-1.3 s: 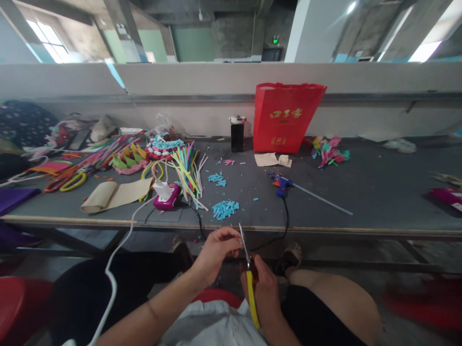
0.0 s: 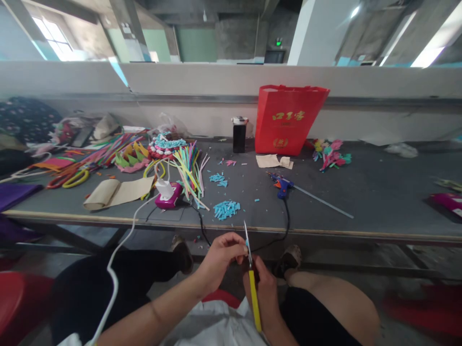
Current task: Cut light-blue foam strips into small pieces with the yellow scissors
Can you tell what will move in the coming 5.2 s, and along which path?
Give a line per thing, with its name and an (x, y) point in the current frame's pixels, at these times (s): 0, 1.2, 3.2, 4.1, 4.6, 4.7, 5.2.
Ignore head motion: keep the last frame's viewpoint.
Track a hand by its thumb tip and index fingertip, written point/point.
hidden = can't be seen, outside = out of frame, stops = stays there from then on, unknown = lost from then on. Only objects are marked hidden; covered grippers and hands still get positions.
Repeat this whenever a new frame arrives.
yellow-handled scissors: (251, 274) (249, 274) (248, 265) (240, 255) (239, 264) (239, 266) (235, 269)
small light-blue foam piece: (247, 244) (240, 241) (235, 251) (225, 252) (220, 234) (221, 230) (224, 226)
left hand: (248, 250)/(245, 249) (242, 245)/(240, 244) (230, 256)/(231, 259) (222, 253)/(223, 256) (219, 240)/(219, 244) (220, 236)/(219, 240) (225, 230)/(224, 236)
right hand: (249, 270)/(243, 260) (242, 268)/(238, 263) (237, 257)/(234, 261) (228, 249)/(227, 255) unknown

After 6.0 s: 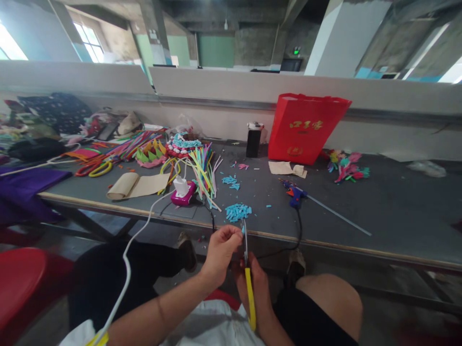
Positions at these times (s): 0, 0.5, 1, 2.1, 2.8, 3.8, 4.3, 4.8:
left hand: (244, 233)/(241, 240) (247, 239)/(242, 246) (247, 241)/(243, 248) (245, 242)/(242, 249) (245, 243)/(242, 248) (241, 243)/(240, 248) stops

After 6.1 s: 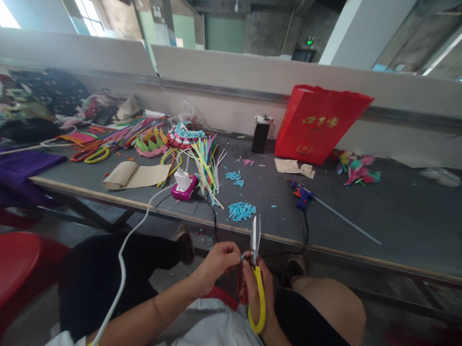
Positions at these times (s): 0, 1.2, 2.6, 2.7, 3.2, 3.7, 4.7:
yellow-handled scissors: (256, 269) hidden (258, 261) (258, 259) (259, 257) (259, 263) (253, 273)
small light-blue foam piece: (243, 257) (241, 258) (240, 185) (239, 183) hidden hidden hidden
small light-blue foam piece: hidden hidden hidden hidden hidden (243, 207) (249, 232)
left hand: (242, 258)/(238, 261) (240, 261)/(234, 263) (237, 190)/(238, 191) (236, 186)/(241, 183) (232, 202)/(233, 205) (243, 207)/(241, 208) (250, 237)/(247, 240)

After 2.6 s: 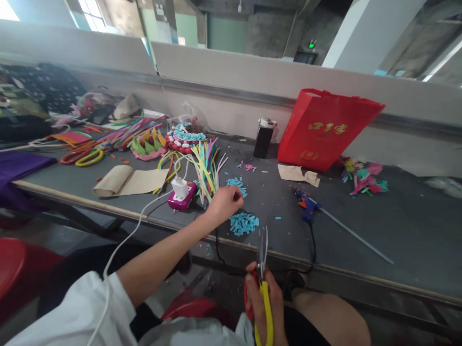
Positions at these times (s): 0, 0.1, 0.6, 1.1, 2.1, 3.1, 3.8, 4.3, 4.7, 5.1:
yellow-handled scissors: (262, 284) (262, 282) (263, 280) (263, 286) (256, 297) (257, 297) (268, 296) (257, 298) stops
small light-blue foam piece: hidden hidden hidden (247, 224) (253, 254) (255, 257) (252, 263) stops
left hand: (239, 202)/(241, 202) (238, 196)/(244, 193) (233, 214)/(235, 217) (247, 224)/(245, 224) (254, 260)/(251, 262) (254, 266)/(253, 268) (252, 270)/(249, 271) stops
right hand: (248, 272)/(247, 271) (249, 271)/(247, 270) (250, 269)/(248, 269) (249, 276)/(249, 270) (250, 289)/(248, 274) (247, 287)/(246, 277) (257, 285)/(254, 278) (245, 293)/(243, 282) (247, 290)/(245, 279) (247, 290)/(243, 284)

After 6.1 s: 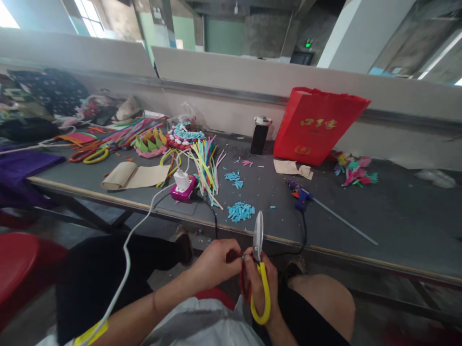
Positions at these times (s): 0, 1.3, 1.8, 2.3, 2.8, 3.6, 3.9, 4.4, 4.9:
yellow-handled scissors: (259, 264) (246, 272) (249, 272) (249, 270) (249, 271) (237, 272) (231, 313) (246, 328) (242, 337)
small light-blue foam piece: (243, 256) (243, 232) (245, 234) (246, 235) (245, 235) (219, 240) (208, 250) (210, 260) (219, 278)
left hand: (240, 259)/(239, 263) (243, 237)/(240, 241) (247, 238)/(242, 241) (247, 238)/(243, 243) (245, 238)/(241, 243) (218, 248)/(214, 252) (207, 260)/(203, 263) (210, 269)/(206, 275) (220, 285)/(216, 291)
right hand: (248, 255)/(244, 258) (235, 266)/(233, 257) (239, 261)/(236, 257) (239, 260)/(237, 257) (240, 260)/(236, 258) (225, 267)/(226, 259) (217, 312)/(219, 296) (233, 316)/(238, 295) (236, 330)/(241, 304)

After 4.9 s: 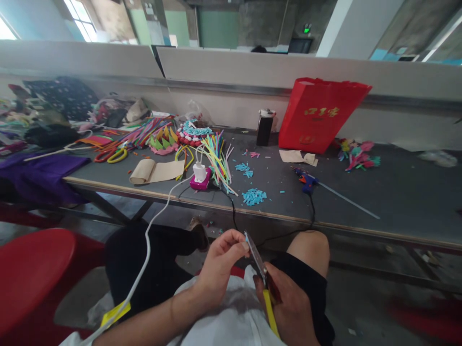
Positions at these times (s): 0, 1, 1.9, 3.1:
yellow-handled scissors: (266, 288) (288, 289) (290, 285) (272, 288)
small light-blue foam piece: (247, 239) (256, 251) (267, 272) (263, 234)
left hand: (249, 244)/(245, 249) (257, 262)/(253, 262) (262, 277)/(264, 283) (265, 242)/(260, 245)
right hand: (260, 283)/(262, 266) (270, 277)/(269, 269) (273, 273)/(267, 271) (268, 283)/(264, 271)

